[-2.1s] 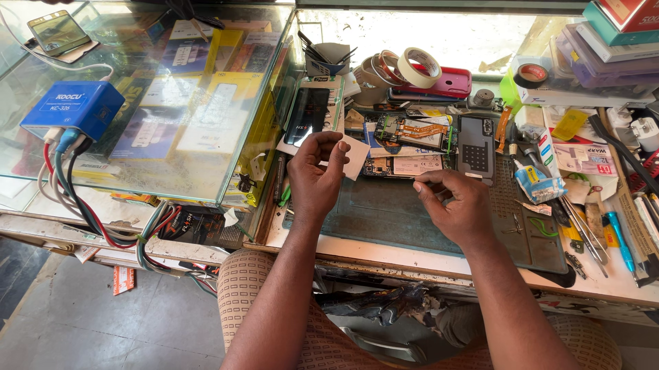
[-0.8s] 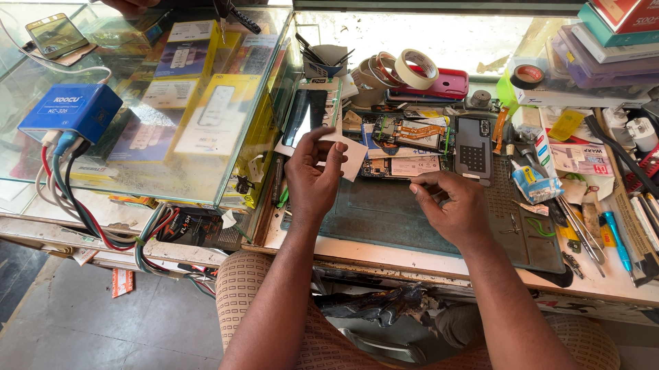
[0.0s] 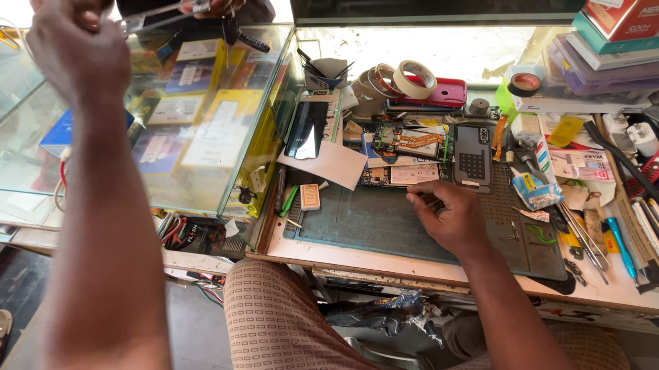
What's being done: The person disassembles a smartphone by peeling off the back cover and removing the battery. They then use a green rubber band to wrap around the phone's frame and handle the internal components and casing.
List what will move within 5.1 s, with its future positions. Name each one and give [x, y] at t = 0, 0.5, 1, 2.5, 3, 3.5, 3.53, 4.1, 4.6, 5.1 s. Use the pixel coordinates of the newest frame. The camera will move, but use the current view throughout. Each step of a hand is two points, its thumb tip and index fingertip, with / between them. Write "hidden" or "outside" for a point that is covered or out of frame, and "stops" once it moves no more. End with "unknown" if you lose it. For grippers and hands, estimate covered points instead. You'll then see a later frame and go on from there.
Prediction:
silver phone mid-frame: [163, 16] [164, 26] [210, 12] [416, 221] [421, 253] [436, 280] [438, 279] [451, 282] [451, 292] [451, 289]
left hand: [101, 26]/[96, 9] [92, 51]/[100, 37] [170, 54]/[174, 48] [367, 211]/[367, 206] [387, 237]/[394, 241] [399, 240]/[413, 240] [401, 241]/[414, 241] [414, 246]/[422, 262] [420, 257]/[426, 268] [420, 259]/[425, 269]
right hand: [410, 198]/[412, 192] [408, 199]/[410, 191] [412, 196]/[414, 189] [446, 232]/[450, 216] [426, 263]/[421, 252] [453, 260]/[438, 260] [454, 260]/[439, 259] [468, 249]/[459, 255] [456, 256]/[444, 260] [450, 257]/[441, 259]

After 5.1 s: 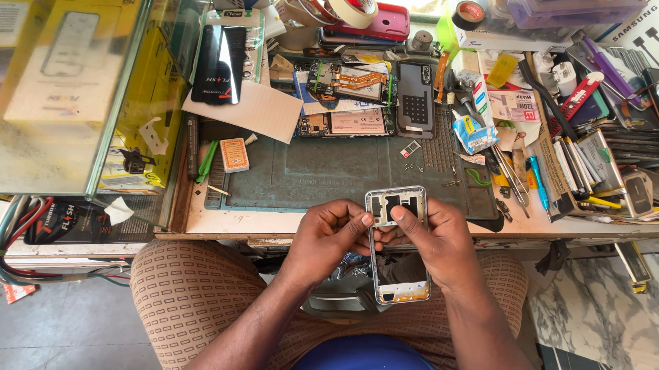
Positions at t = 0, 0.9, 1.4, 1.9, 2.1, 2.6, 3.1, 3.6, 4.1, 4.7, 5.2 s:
silver phone mid-frame: [398, 245] [394, 242] [393, 239] [399, 251] [404, 254] [395, 259] [388, 257] stops
left hand: [367, 217]/[372, 225] [363, 217]/[370, 217] [369, 219]/[373, 212] [380, 228]/[382, 214] [381, 227]/[382, 197] [384, 225]/[382, 179] [367, 213]/[384, 181] [355, 211]/[396, 216] [367, 223]/[390, 210] [373, 228]/[391, 213] [369, 223]/[391, 224]
right hand: [398, 212]/[388, 214] [407, 213]/[396, 218] [412, 213]/[400, 214] [428, 218]/[418, 223] [435, 221]/[425, 227] [405, 261]/[400, 230] [391, 258]/[392, 227] [405, 233]/[422, 202] [419, 222]/[421, 206] [419, 224]/[420, 208] [412, 237]/[413, 217]

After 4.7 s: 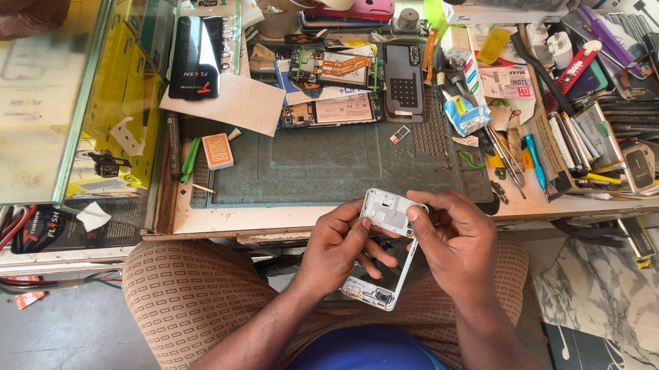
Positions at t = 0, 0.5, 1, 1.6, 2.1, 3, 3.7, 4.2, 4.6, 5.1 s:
silver phone mid-frame: [383, 251] [382, 250] [383, 247] [385, 251] [383, 259] [378, 277] [337, 202] [317, 195] [313, 191] [328, 199]
left hand: [365, 219]/[383, 202] [360, 214]/[383, 214] [363, 215]/[378, 220] [373, 222]/[386, 213] [373, 219]/[392, 218] [378, 253]/[394, 245] [372, 229]/[374, 203] [358, 219]/[358, 199] [353, 218]/[351, 195] [365, 228]/[364, 205]
right hand: [410, 213]/[411, 196] [403, 227]/[404, 206] [425, 212]/[408, 202] [430, 211]/[415, 202] [430, 210]/[416, 201] [403, 242]/[399, 231] [388, 224]/[392, 215] [471, 198]/[474, 190] [541, 189]/[544, 177] [529, 180]/[533, 171]

